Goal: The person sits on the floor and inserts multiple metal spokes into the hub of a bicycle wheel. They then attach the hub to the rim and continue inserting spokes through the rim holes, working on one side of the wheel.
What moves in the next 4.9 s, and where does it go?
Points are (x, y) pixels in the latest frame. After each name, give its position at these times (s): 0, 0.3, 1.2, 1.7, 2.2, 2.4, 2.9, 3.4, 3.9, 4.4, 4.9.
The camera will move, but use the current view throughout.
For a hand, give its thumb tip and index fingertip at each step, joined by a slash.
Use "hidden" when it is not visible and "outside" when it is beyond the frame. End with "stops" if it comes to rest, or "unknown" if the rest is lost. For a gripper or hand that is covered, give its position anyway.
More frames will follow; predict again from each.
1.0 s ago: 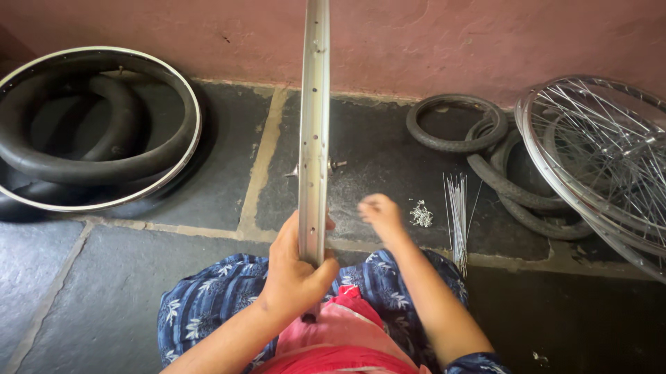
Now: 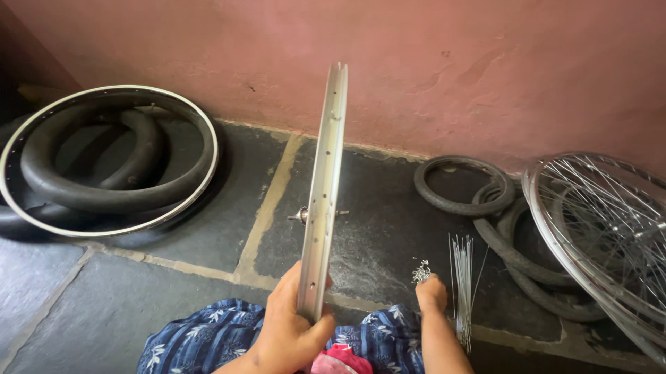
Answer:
silver bicycle rim with hub: (324, 197) (327, 197) (331, 205) (332, 207) (332, 207) (331, 206) (328, 206) (331, 206) (323, 207) (306, 213) (302, 211)
small metal spoke nipple: hidden hidden hidden hidden (317, 306) (317, 307) (316, 311) (309, 311) (304, 310) (299, 309) hidden
left hand: (322, 311)/(324, 281) (329, 303)/(326, 266) (343, 306)/(332, 283) (337, 311)/(330, 280) (338, 313)/(328, 281) (343, 310)/(329, 283) (341, 313)/(317, 266) (340, 316)/(320, 266) (333, 313)/(311, 267) (319, 315)/(298, 270) (314, 301)/(297, 255)
right hand: (421, 275)/(427, 276) (407, 267)/(408, 263) (325, 304)/(321, 297) (315, 307)/(322, 298) (318, 310)/(319, 300) (312, 310)/(317, 301) (308, 316)/(321, 301) (306, 326)/(315, 306) (298, 319)/(310, 311) (324, 241)/(332, 239) (333, 230)/(336, 233)

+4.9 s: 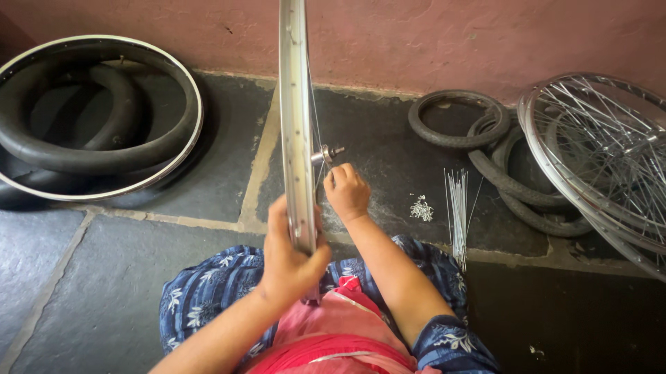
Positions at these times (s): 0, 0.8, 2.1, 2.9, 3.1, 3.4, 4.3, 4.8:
silver bicycle rim with hub: (298, 145) (308, 102) (308, 148) (313, 136) (311, 136) (309, 137) (331, 148) (325, 147)
thin metal spoke: (321, 175) (335, 188) hidden hidden hidden hidden hidden hidden
left hand: (319, 233)/(298, 189) (319, 201)/(312, 179) (322, 233)/(323, 200) (323, 235)/(322, 210) (321, 234)/(321, 210) (321, 233)/(318, 209) (335, 243)/(337, 214) (334, 240)/(331, 210)
right hand: (330, 172)/(333, 175) (335, 189)/(333, 192) (334, 190)/(326, 193) (410, 215)/(416, 209) (419, 212)/(417, 211) (422, 211)/(421, 210) (345, 217)/(345, 204) (354, 219)/(356, 212)

